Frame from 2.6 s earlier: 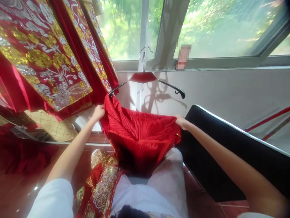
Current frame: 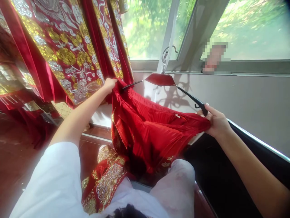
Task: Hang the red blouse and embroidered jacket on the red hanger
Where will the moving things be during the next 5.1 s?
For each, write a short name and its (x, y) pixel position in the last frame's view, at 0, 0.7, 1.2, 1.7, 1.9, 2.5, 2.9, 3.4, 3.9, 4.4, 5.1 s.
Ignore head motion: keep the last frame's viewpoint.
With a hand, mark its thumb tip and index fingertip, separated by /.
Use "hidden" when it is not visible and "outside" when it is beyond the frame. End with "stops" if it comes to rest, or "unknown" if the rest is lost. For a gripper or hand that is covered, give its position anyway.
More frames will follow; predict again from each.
red pleated blouse: (150, 133) (152, 131) (159, 129) (157, 126) (156, 124) (157, 124) (157, 124) (157, 123) (156, 119) (158, 120) (162, 121)
red hanger with black arms: (160, 79) (152, 78) (155, 76) (155, 77) (168, 79) (161, 77) (161, 77) (153, 77) (153, 77) (163, 77) (163, 77)
left hand: (118, 80)/(116, 80) (174, 88)/(172, 84) (186, 82)/(177, 88) (186, 83)/(182, 84) (166, 80)/(169, 76) (133, 85)/(131, 89) unknown
right hand: (203, 103)/(205, 117) (199, 101)/(201, 114) (205, 113)/(202, 108) unknown

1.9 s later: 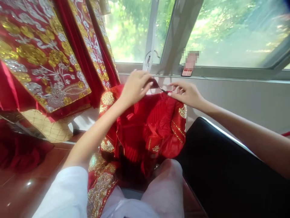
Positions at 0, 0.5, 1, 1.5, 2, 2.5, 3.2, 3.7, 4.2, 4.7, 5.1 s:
red pleated blouse: (143, 128) (144, 128) (144, 128) (144, 127) (142, 123) (145, 125) (148, 125) (148, 126) (148, 124) (147, 126) (143, 128)
red hanger with black arms: (152, 83) (145, 82) (145, 82) (138, 81) (138, 81) (146, 82) stops
left hand: (149, 84)/(152, 80) (118, 89)/(117, 93) unknown
right hand: (167, 95)/(165, 90) (166, 89)/(173, 98) (165, 94)/(170, 92) (176, 92)/(183, 93) (165, 89)/(162, 93) (165, 96)/(159, 83) (166, 96)/(159, 86) (170, 91)/(167, 98) (167, 87)/(176, 94) (173, 87)/(169, 100) (166, 90)/(164, 96)

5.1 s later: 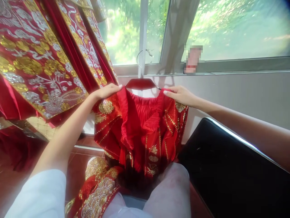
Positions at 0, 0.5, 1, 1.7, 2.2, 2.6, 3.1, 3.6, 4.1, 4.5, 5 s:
red pleated blouse: (141, 132) (142, 131) (144, 127) (141, 128) (138, 130) (138, 128) (143, 129) (144, 127) (142, 127) (141, 129) (139, 126)
left hand: (123, 87)/(121, 97) (121, 91)/(117, 100) (119, 85)/(116, 95) (113, 89)/(112, 100) (131, 136)/(129, 142) (144, 133)/(142, 135) (133, 159)/(136, 164) (136, 160)/(139, 165) (140, 160)/(143, 163) (137, 145)/(141, 148) unknown
right hand: (163, 91)/(163, 97) (160, 91)/(162, 95) (156, 83)/(161, 92) (162, 92)/(166, 98) unknown

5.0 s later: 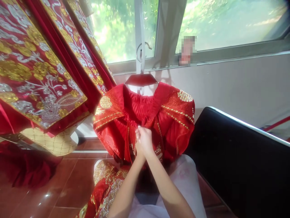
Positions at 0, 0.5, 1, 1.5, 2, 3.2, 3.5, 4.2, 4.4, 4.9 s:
right hand: (140, 126)/(139, 134) (139, 130)/(138, 126) (178, 100)/(183, 90) (171, 88)/(168, 89) (147, 119)/(147, 121) (145, 140)/(142, 141) (144, 142)/(141, 144) (140, 146)/(139, 152) (140, 145)/(139, 151) (141, 146)/(138, 149)

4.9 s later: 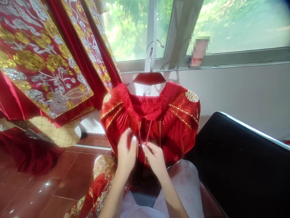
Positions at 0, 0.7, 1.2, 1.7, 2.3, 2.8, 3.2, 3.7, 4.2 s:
red pleated blouse: (149, 124) (146, 127) (146, 128) (146, 129) (148, 131) (144, 132) stops
left hand: (133, 136)/(132, 129) (119, 122)/(118, 128) (149, 118)/(147, 121) (144, 116)/(143, 123) (125, 107)/(120, 107) (132, 104)/(132, 105) (147, 109)/(145, 112) (139, 110)/(139, 112) (142, 105)/(139, 105)
right hand: (143, 145)/(139, 147) (165, 126)/(162, 122) (146, 118)/(148, 122) (150, 115)/(150, 117) (166, 104)/(166, 109) (147, 109)/(143, 110) (148, 106)/(142, 108) (154, 109)/(154, 113) (154, 106)/(156, 106)

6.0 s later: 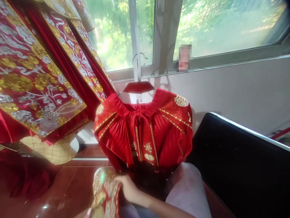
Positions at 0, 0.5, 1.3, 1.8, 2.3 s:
red and gold embroidered jacket: hidden (107, 170) (113, 164) (104, 153) (85, 162)

